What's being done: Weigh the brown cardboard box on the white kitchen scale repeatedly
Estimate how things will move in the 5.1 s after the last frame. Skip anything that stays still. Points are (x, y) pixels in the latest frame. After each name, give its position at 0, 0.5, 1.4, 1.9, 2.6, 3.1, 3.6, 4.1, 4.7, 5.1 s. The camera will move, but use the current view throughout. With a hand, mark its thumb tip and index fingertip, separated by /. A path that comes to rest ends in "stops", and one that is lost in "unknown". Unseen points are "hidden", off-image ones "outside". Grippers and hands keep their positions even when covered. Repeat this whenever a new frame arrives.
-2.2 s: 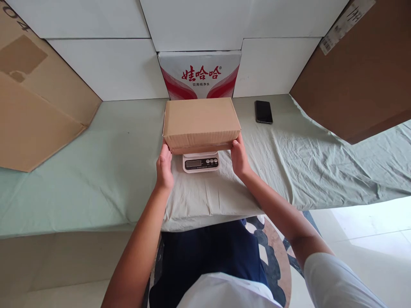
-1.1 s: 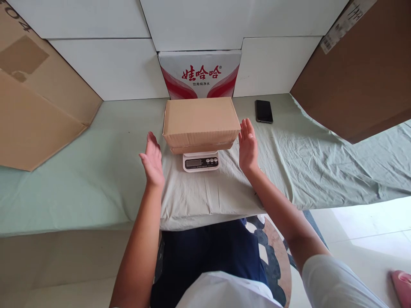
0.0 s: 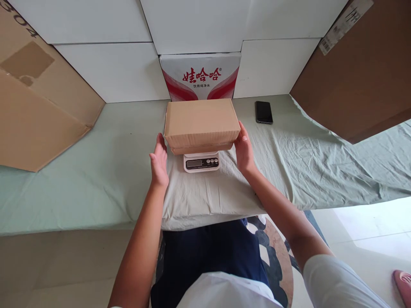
small brown cardboard box: (202, 126) (202, 126) (196, 92) (196, 106) (196, 106) (196, 106) (197, 106) (194, 93) (200, 122) (200, 124)
left hand: (146, 154)/(161, 133) (156, 154)/(171, 135) (157, 113)/(170, 103) (160, 111)/(173, 109) (121, 120)/(140, 115) (129, 114)/(147, 108) (164, 110)/(176, 107) (159, 108)/(170, 102) (163, 155)/(170, 135) (164, 155)/(170, 135)
right hand: (244, 136)/(238, 121) (241, 136)/(229, 123) (226, 102)/(223, 84) (219, 106)/(217, 99) (246, 105)/(244, 101) (241, 104)/(238, 101) unknown

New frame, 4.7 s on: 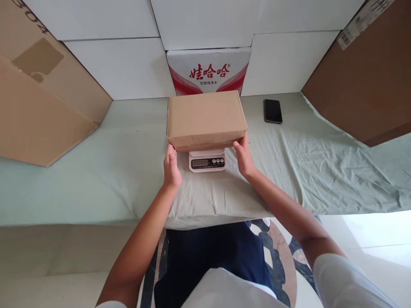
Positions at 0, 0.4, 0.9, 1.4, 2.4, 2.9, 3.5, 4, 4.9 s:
small brown cardboard box: (207, 121) (207, 123) (207, 123) (207, 123) (207, 124) (207, 124) (207, 124) (207, 124) (205, 93)
left hand: (169, 154)/(176, 133) (170, 154)/(176, 133) (170, 153)/(176, 133) (165, 154)/(169, 132) (150, 149)/(158, 131) (156, 149)/(164, 131) (162, 147)/(168, 130) (162, 147)/(171, 129) (160, 122)/(178, 108)
right hand: (235, 140)/(237, 118) (235, 141)/(236, 121) (235, 140)/(235, 122) (241, 139)/(242, 120) (254, 133)/(248, 120) (250, 134)/(244, 121) (247, 134)/(241, 121) (247, 135)/(238, 121) (248, 111)/(239, 89)

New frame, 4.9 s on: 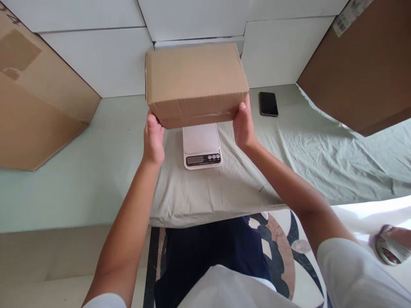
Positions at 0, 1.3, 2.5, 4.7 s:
small brown cardboard box: (196, 86) (196, 99) (196, 99) (192, 82)
left hand: (148, 118)/(168, 103) (153, 105)/(162, 100) (155, 106)/(162, 101) unknown
right hand: (242, 103)/(232, 80) (248, 91)/(238, 83) (232, 98)/(227, 94) (221, 91)/(220, 73)

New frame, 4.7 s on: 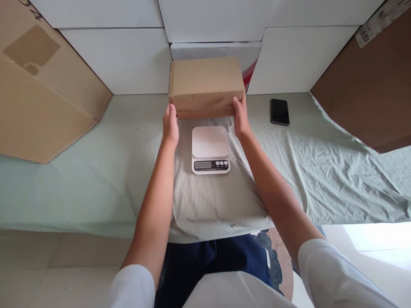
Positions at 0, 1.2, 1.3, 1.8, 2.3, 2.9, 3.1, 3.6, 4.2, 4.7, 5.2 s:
small brown cardboard box: (206, 87) (213, 126) (213, 126) (213, 126) (213, 126) (213, 126) (213, 126) (213, 126) (213, 126) (214, 126) (212, 122)
right hand: (235, 99)/(235, 80) (239, 147)/(245, 121) (239, 147)/(245, 122) (239, 148)/(246, 123) (239, 148)/(245, 124) (271, 135)/(275, 114) (265, 136)/(267, 116) (257, 138)/(258, 121) (257, 138)/(257, 120) (245, 144)/(247, 124) (242, 146)/(247, 119)

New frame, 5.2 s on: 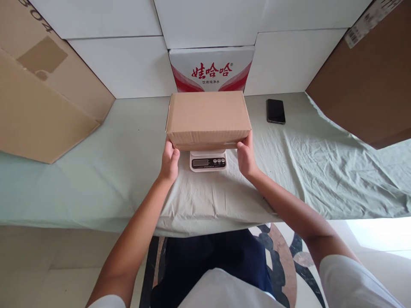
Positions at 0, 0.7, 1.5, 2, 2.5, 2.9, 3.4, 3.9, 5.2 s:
small brown cardboard box: (209, 121) (204, 101) (205, 105) (205, 105) (204, 104) (207, 89) (207, 120) (208, 124) (208, 124)
left hand: (175, 150)/(178, 129) (165, 109)/(181, 104) (156, 109)/(174, 104) (153, 110)/(168, 104) (165, 109)/(183, 104) (166, 105)/(182, 97) (154, 158)/(178, 134) (161, 151)/(180, 133) (137, 149)/(145, 127)

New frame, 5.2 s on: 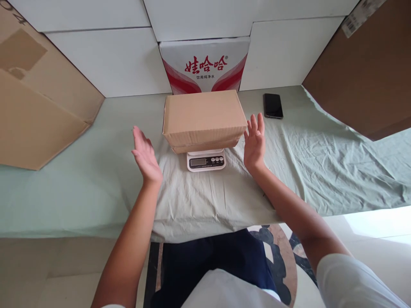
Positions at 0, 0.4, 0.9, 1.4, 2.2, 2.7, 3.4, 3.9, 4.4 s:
small brown cardboard box: (204, 121) (204, 121) (204, 121) (204, 120) (204, 113) (197, 93) (200, 100) stops
left hand: (128, 150)/(136, 126) (131, 149)/(143, 126) (132, 148)/(150, 126) (148, 150)/(168, 130) (154, 146)/(176, 124) (158, 103)/(171, 96) (135, 108)/(154, 102) (143, 107)/(158, 103) (162, 107)/(179, 103)
right hand: (256, 131)/(260, 111) (253, 132)/(255, 111) (252, 133)/(250, 114) (244, 136)/(242, 116) (239, 136)/(239, 110) (227, 96)/(227, 82) (240, 98)/(242, 90) (239, 99)/(240, 94) (225, 103)/(223, 95)

